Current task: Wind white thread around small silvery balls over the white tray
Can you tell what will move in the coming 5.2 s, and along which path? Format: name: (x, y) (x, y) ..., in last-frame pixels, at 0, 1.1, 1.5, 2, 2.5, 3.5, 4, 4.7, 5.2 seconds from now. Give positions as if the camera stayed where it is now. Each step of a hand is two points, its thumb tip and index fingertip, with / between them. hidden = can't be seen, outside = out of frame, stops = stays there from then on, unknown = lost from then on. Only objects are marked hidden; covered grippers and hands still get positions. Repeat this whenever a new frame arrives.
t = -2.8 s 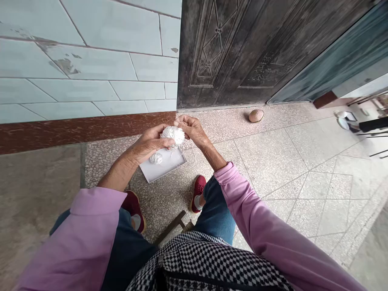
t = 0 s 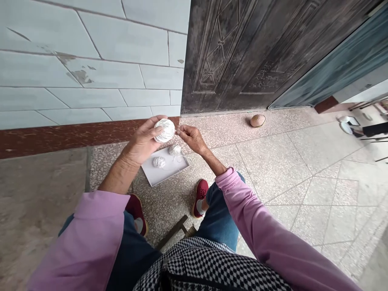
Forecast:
large white thread ball: (164, 130) (168, 132) (169, 137) (169, 132) (164, 136) (169, 130) (161, 130) (178, 137) (162, 128)
left hand: (166, 129)/(164, 121) (170, 141)/(166, 126) (175, 137)/(169, 131) (171, 138)/(162, 124) (169, 144)/(168, 131) (173, 135)/(169, 126) (171, 137)/(162, 128) (179, 141)/(177, 133) (169, 137)/(159, 124)
right hand: (172, 131)/(179, 137) (163, 131)/(168, 132) (173, 123)/(185, 133) (165, 135)/(175, 145) (161, 134)/(176, 142) (166, 126)/(180, 138) (160, 136)/(173, 145) (173, 122)/(185, 132) (157, 146)/(175, 149)

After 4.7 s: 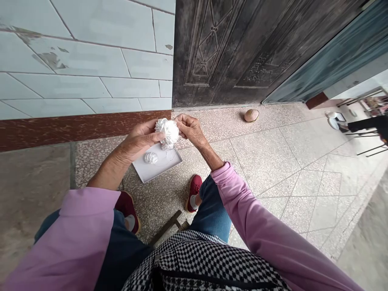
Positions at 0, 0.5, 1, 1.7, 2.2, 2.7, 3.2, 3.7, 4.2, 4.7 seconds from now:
large white thread ball: (167, 131) (149, 122) (164, 138) (155, 120) (158, 130) (158, 131) (158, 127) (155, 129) (167, 131) (151, 122)
left hand: (168, 135)/(167, 127) (158, 131)/(146, 116) (165, 144)/(167, 134) (158, 122)/(151, 115) (163, 135)/(161, 126) (166, 136)/(163, 128) (158, 127)/(157, 125) (157, 129)/(154, 125) (166, 132)/(169, 124) (160, 131)/(145, 113)
right hand: (161, 115)/(175, 126) (144, 140)/(165, 143) (160, 119)/(178, 128) (155, 128)/(168, 139) (159, 128)/(177, 135) (161, 127)/(177, 133) (170, 126)/(181, 132) (162, 119)/(180, 127) (164, 119)/(177, 129) (148, 142)/(160, 150)

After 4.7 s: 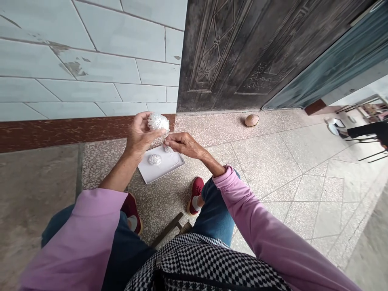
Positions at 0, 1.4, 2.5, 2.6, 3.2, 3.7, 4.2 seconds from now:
large white thread ball: (158, 124) (175, 138) (162, 125) (170, 133) (170, 125) (162, 126) (161, 130)
left hand: (166, 132)/(153, 115) (178, 139)/(173, 137) (170, 132)/(158, 121) (173, 135)/(166, 126) (173, 130)/(169, 119) (170, 132)/(162, 118) (168, 137)/(162, 122)
right hand: (156, 142)/(166, 150) (170, 121)/(189, 129) (154, 137)/(169, 145) (160, 125)/(179, 135) (166, 122)/(178, 131) (157, 135)/(172, 144) (156, 134)/(170, 143)

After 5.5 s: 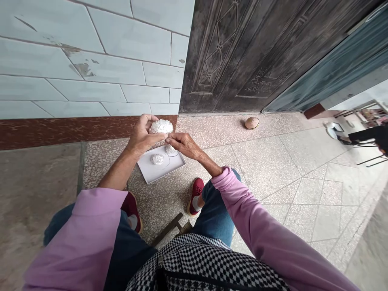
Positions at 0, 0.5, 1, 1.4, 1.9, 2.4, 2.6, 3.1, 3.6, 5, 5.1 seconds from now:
large white thread ball: (161, 128) (160, 124) (174, 135) (166, 128) (163, 127) (173, 148) (180, 158) (172, 136) (156, 124) (153, 119) (152, 120)
small silvery-white thread ball: (157, 159) (157, 159) (157, 159) (161, 156) (149, 161) (148, 161) (148, 161) (148, 161) (150, 175) (152, 172) (152, 172)
left hand: (167, 137)/(156, 121) (165, 129)/(155, 119) (173, 134)/(171, 131) (169, 128)/(166, 122) (171, 134)/(165, 125) (176, 147)/(178, 145) (183, 158)/(185, 155) (174, 138)/(173, 132) (164, 132)/(156, 120) (158, 123)/(147, 111) (157, 125)/(143, 112)
right hand: (160, 140)/(167, 147) (156, 143)/(172, 149) (170, 121)/(181, 132) (164, 133)/(176, 141) (162, 130)/(177, 141) (160, 128)/(182, 134) (164, 124)/(182, 133) (165, 122)/(180, 136) (157, 136)/(170, 145) (157, 140)/(169, 144) (152, 148)/(167, 149)

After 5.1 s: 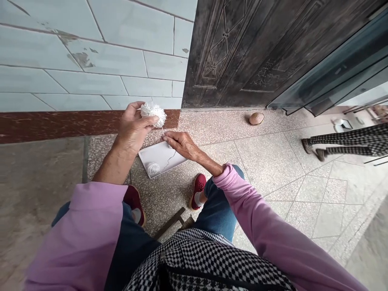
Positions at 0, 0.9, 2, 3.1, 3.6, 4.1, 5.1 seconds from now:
large white thread ball: (153, 115) (179, 133) (165, 117) (171, 121) (157, 116) (174, 134) (163, 120)
left hand: (159, 120)/(144, 105) (181, 137)/(180, 125) (168, 118)/(161, 111) (174, 122)/(168, 113) (167, 120)/(148, 108) (176, 141)/(172, 125) (173, 127)/(153, 112)
right hand: (154, 143)/(170, 145) (169, 115)/(189, 123) (165, 122)/(174, 134) (167, 119)/(180, 130) (153, 139)/(170, 147) (174, 115)/(183, 124) (158, 126)/(170, 138)

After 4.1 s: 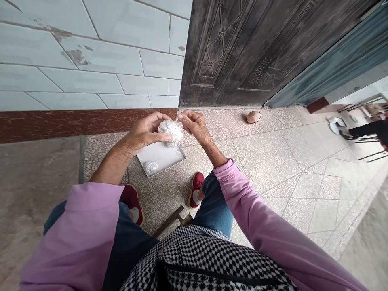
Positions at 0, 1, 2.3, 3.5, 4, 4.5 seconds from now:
large white thread ball: (171, 132) (160, 118) (157, 116) hidden hidden outside
small silvery-white thread ball: (152, 167) (152, 167) (152, 167) (152, 167) (154, 167) (177, 152)
left hand: (173, 139)/(169, 123) (170, 125)/(150, 111) (165, 123)/(152, 109) unknown
right hand: (171, 113)/(181, 123) (155, 124)/(168, 136) (149, 133)/(169, 139) (173, 117)/(183, 127) (217, 122)/(218, 125) (211, 125)/(206, 125)

